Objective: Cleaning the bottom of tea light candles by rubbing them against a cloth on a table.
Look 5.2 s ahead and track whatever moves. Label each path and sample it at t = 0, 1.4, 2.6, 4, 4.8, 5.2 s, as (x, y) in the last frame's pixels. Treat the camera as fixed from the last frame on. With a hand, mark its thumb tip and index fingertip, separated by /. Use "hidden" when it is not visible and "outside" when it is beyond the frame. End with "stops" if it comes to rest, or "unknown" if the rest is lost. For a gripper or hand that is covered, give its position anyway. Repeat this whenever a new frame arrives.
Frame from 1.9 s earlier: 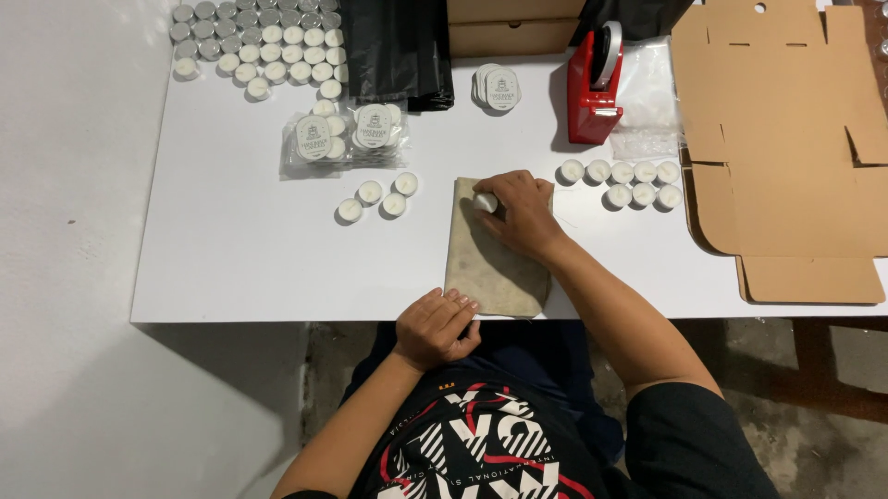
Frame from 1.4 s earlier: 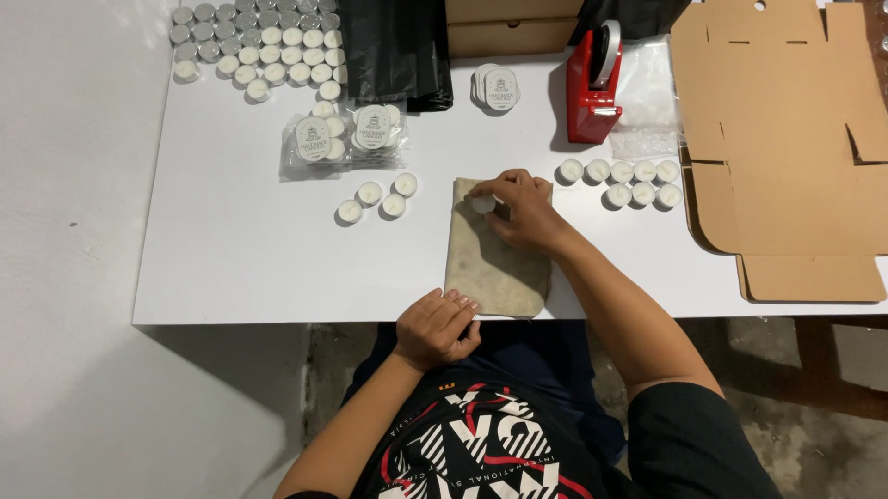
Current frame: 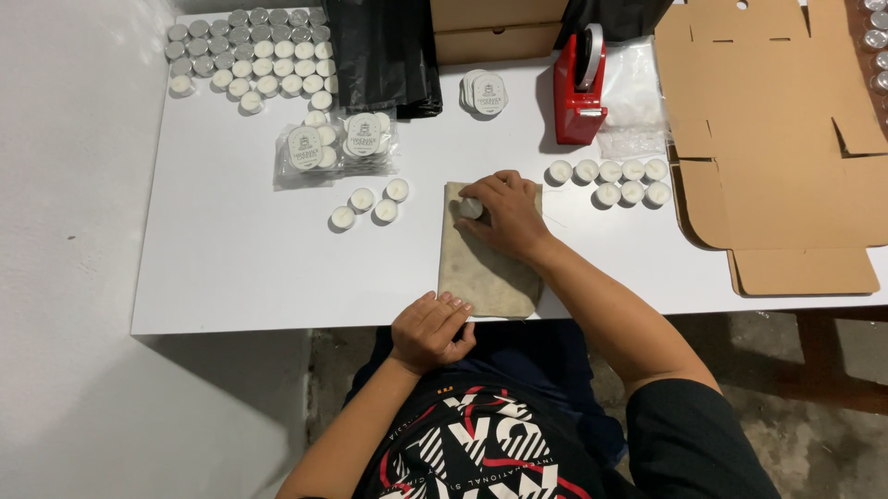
white tea light candle in metal cup: (470, 208) (583, 197) stops
white tea light candle in metal cup: (341, 216) (341, 216) (486, 256) (481, 193) (492, 178) (495, 215)
left hand: (474, 320)/(471, 305) (356, 234)/(327, 205) (487, 327)/(480, 301) stops
right hand: (467, 222)/(462, 196) (586, 199)/(586, 202) (495, 259)/(489, 234) (479, 206)/(471, 184) (507, 175)/(493, 160) (495, 216)/(490, 202)

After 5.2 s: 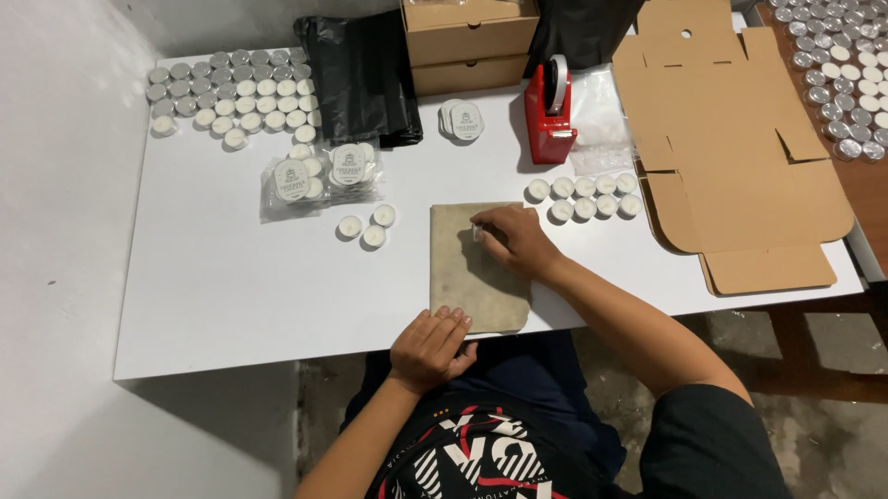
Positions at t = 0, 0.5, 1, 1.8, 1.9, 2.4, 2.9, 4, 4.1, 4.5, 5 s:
white tea light candle in metal cup: (479, 233) (474, 252) (469, 241) (465, 250) (468, 237) (468, 243) (465, 240) (464, 269) (464, 267) (466, 258) (474, 229)
right hand: (479, 234)/(473, 221) (475, 265)/(472, 238) (471, 252)/(471, 227) (462, 260)/(464, 237) (466, 241)/(468, 225) (465, 256)/(467, 232) (465, 254)/(465, 228) (460, 285)/(458, 263) (463, 280)/(459, 257) (461, 272)/(462, 248) (469, 242)/(471, 219)

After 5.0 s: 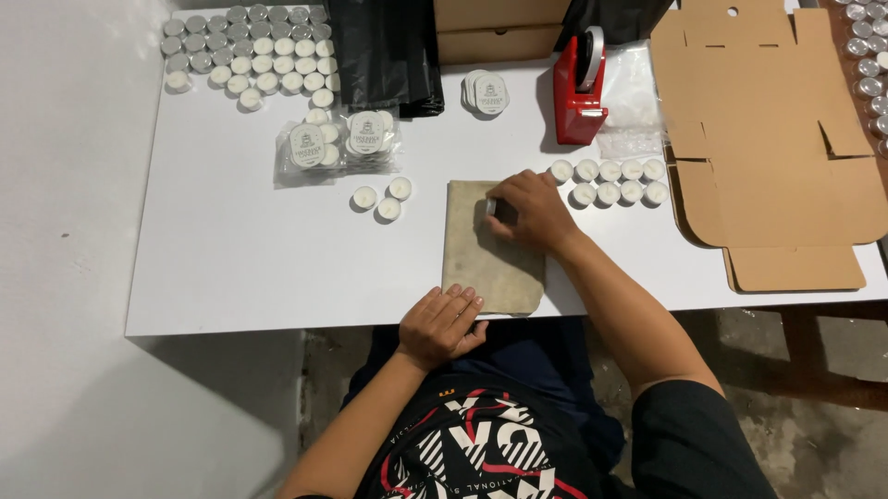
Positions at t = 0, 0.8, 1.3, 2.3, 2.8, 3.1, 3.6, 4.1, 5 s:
white tea light candle in metal cup: (493, 207) (490, 210) (485, 228) (483, 215) (483, 212) (484, 227) (482, 224) (479, 234) (480, 218)
right hand: (487, 219)/(491, 196) (484, 222)/(482, 202) (484, 224)/(481, 216) (480, 224)/(475, 204) (484, 224)/(478, 198) (479, 238)/(478, 215) (480, 237)/(480, 211) (476, 246)/(475, 220) (476, 237)/(480, 207)

